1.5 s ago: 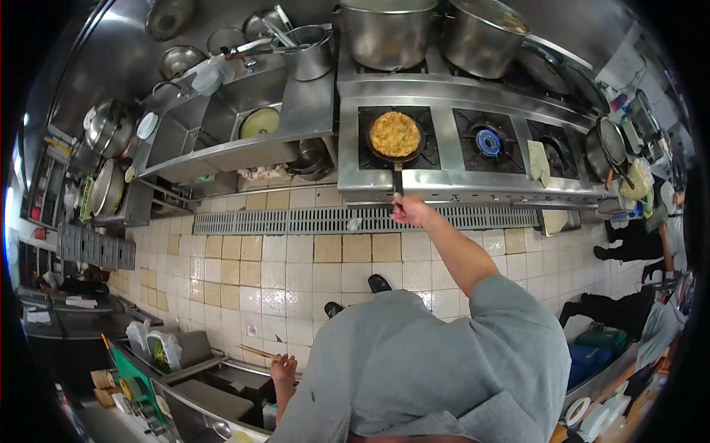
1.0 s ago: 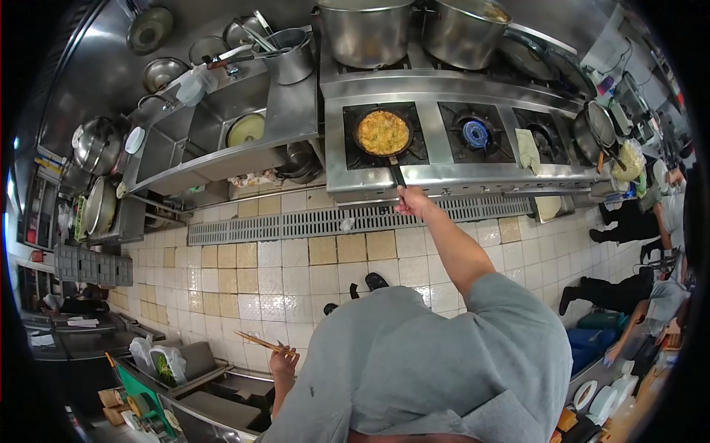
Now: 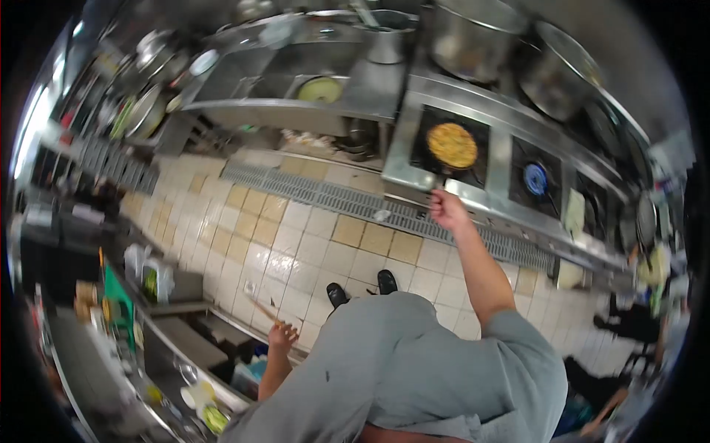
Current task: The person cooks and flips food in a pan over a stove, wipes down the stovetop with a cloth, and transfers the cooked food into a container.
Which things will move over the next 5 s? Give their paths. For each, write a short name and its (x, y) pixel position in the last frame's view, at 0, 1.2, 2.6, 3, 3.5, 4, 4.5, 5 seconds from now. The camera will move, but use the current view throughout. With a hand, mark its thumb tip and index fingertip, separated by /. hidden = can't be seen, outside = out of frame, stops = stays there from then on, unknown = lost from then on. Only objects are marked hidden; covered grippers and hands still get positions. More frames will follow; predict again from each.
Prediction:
black frying pan: (451, 150) (454, 146) (445, 150) (334, 94) (252, 29) (262, 41) (334, 137) (452, 142)
wooden chopsticks: (268, 313) (270, 301) (236, 278) (191, 276) (189, 264) (184, 255) (200, 265) (218, 210)
round golden omelette: (451, 145) (454, 142) (446, 147) (335, 92) (252, 27) (261, 39) (334, 134) (454, 138)
left hand: (287, 322)/(284, 318) (287, 311)/(287, 308) (250, 285)/(250, 283) (201, 278)/(201, 277) (199, 269)/(199, 266) (194, 257)/(194, 256) (211, 276)/(211, 273) (229, 227)/(228, 222)
right hand: (436, 188)/(437, 193) (446, 279)/(452, 292) (430, 180)/(422, 189) (311, 126)/(307, 135) (240, 52)/(246, 61) (244, 59)/(242, 68) (315, 168)/(311, 178) (435, 170)/(428, 177)

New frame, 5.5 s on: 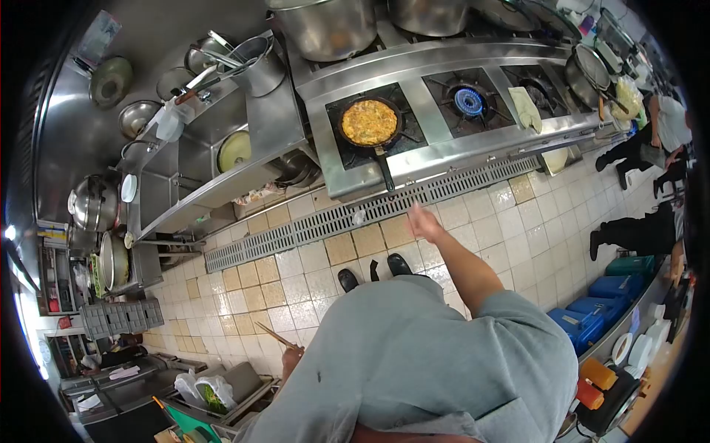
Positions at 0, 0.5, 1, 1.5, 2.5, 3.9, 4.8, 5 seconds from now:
wooden chopsticks: (277, 337) (288, 286) (288, 298) (291, 319) (277, 271) (291, 293) (309, 298) (307, 285)
left hand: (305, 349)/(300, 351) (306, 295)/(304, 291) (306, 305)/(305, 303) (309, 324)/(307, 320) (291, 278)/(291, 274) (310, 298)/(309, 295) (329, 303)/(327, 300) (326, 293)/(324, 289)
right hand: (415, 203)/(407, 213) (486, 263)/(487, 274) (457, 246)/(460, 255) (453, 241)/(456, 249) (455, 285)/(456, 292) (461, 238)/(463, 245) (480, 244)/(482, 247) (485, 253)/(486, 258)

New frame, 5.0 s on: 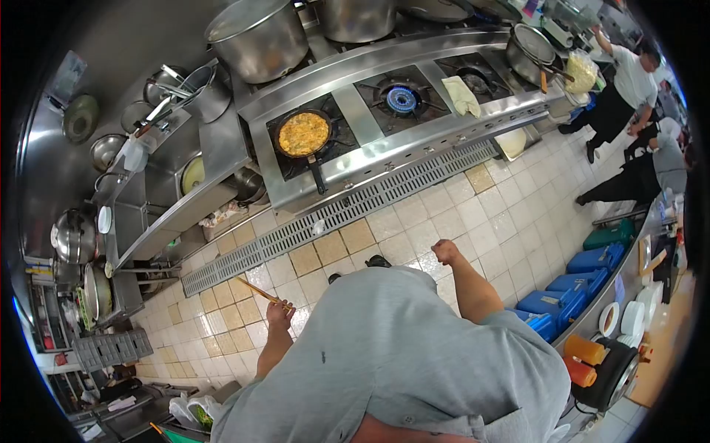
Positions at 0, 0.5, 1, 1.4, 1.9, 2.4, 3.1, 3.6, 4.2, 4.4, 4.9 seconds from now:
wooden chopsticks: (263, 292) (265, 272) (267, 261) (264, 296) (266, 316) (280, 339) (273, 327) (280, 344) (278, 376) (283, 377) (251, 349)
left hand: (280, 298)/(279, 295) (281, 278)/(281, 277) (282, 268)/(280, 264) (282, 303)/(280, 299) (284, 320)/(283, 318) (299, 338)/(297, 336) (294, 328)/(291, 325) (299, 343)/(298, 341) (294, 370)/(291, 368) (300, 370)/(297, 369) (268, 346)/(266, 344)
right hand: (432, 243)/(435, 249) (441, 273)/(445, 282) (441, 275)/(442, 277) (438, 263)/(440, 265) (427, 261)/(429, 257) (434, 237)/(442, 243) (423, 251)/(431, 255) (406, 236)/(414, 243) (319, 179)/(320, 187) (329, 171)/(330, 180) (327, 180)/(329, 189)

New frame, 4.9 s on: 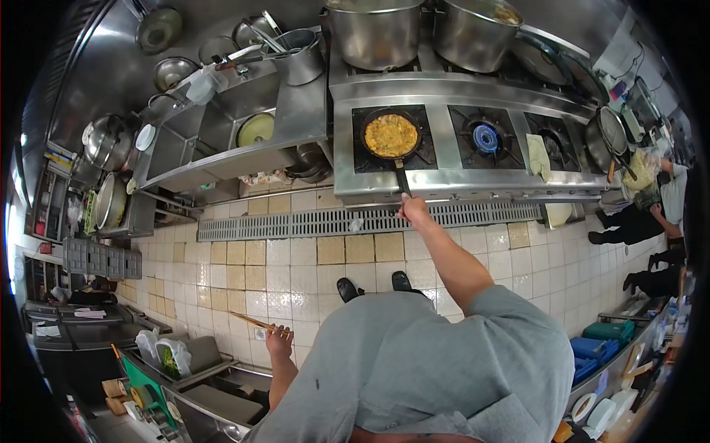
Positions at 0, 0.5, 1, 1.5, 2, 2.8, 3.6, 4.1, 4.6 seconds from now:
wooden chopsticks: (257, 322) (270, 340) (267, 333) (271, 326) (273, 308) (276, 321) stops
left hand: (277, 325)/(275, 322) (292, 341)/(290, 339) (288, 335)/(286, 332) (290, 331)/(288, 328) (293, 317)/(289, 312) (294, 328)/(291, 323) (296, 325)/(294, 321) stops
right hand: (402, 190)/(401, 199) (399, 189)/(398, 200) (402, 190)/(400, 201) (438, 295)/(448, 306) (430, 257)/(434, 263) (441, 267)/(448, 277) stops

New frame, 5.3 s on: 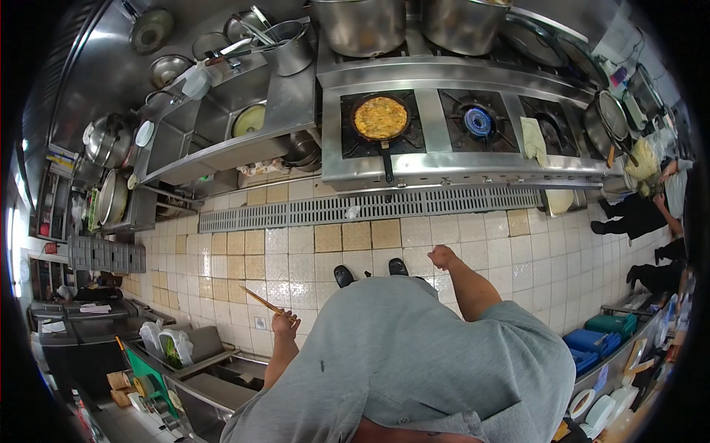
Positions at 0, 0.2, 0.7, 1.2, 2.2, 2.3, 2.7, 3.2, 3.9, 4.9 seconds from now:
black frying pan: (380, 121) (380, 121) (376, 125) (374, 130) (161, 91) (148, 65) (180, 112) (276, 154) (378, 122) (378, 122)
wooden chopsticks: (267, 303) (267, 306) (262, 327) (239, 313) (203, 334) (205, 336) (202, 331) (208, 323) (229, 287) (266, 272)
round golden omelette: (380, 119) (380, 119) (377, 122) (374, 128) (161, 91) (145, 65) (180, 110) (276, 152) (378, 120) (378, 120)
left hand: (286, 311)/(283, 306) (286, 312)/(283, 307) (285, 330)/(281, 326) (254, 314)/(253, 311) (213, 332)/(213, 330) (215, 333)/(213, 331) (212, 328)/(212, 326) (220, 322)/(221, 319) (245, 292)/(244, 288) (285, 281)/(283, 276)
right hand: (429, 251)/(435, 259) (423, 237)/(425, 247) (368, 163)/(367, 172) (362, 166)/(360, 175) (158, 118)/(167, 122) (149, 96)/(160, 96) (171, 132)/(171, 140) (269, 191)/(269, 202) (375, 155)/(372, 166) (448, 266)/(453, 277)

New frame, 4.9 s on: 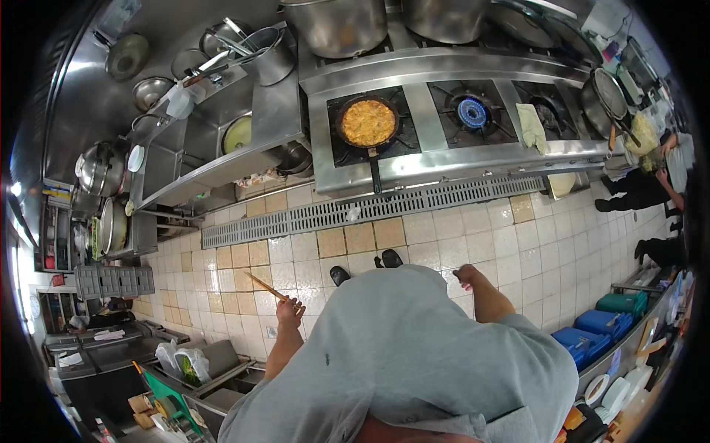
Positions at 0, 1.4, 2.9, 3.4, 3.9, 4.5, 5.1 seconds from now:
wooden chopsticks: (271, 290) (261, 347) (328, 373) (326, 379) (310, 367) (320, 374) (319, 370)
left hand: (291, 297)/(288, 293) (277, 349)/(275, 344) (348, 374)/(343, 369) (345, 377)/(340, 373) (331, 367)/(327, 363) (339, 373)/(335, 369) (338, 370)/(333, 365)
right hand: (453, 267)/(459, 277) (420, 322)/(427, 325) (486, 303)/(489, 307) (488, 296)/(490, 300) (487, 303)/(489, 308) (482, 307)/(482, 304) (456, 349)/(456, 343)

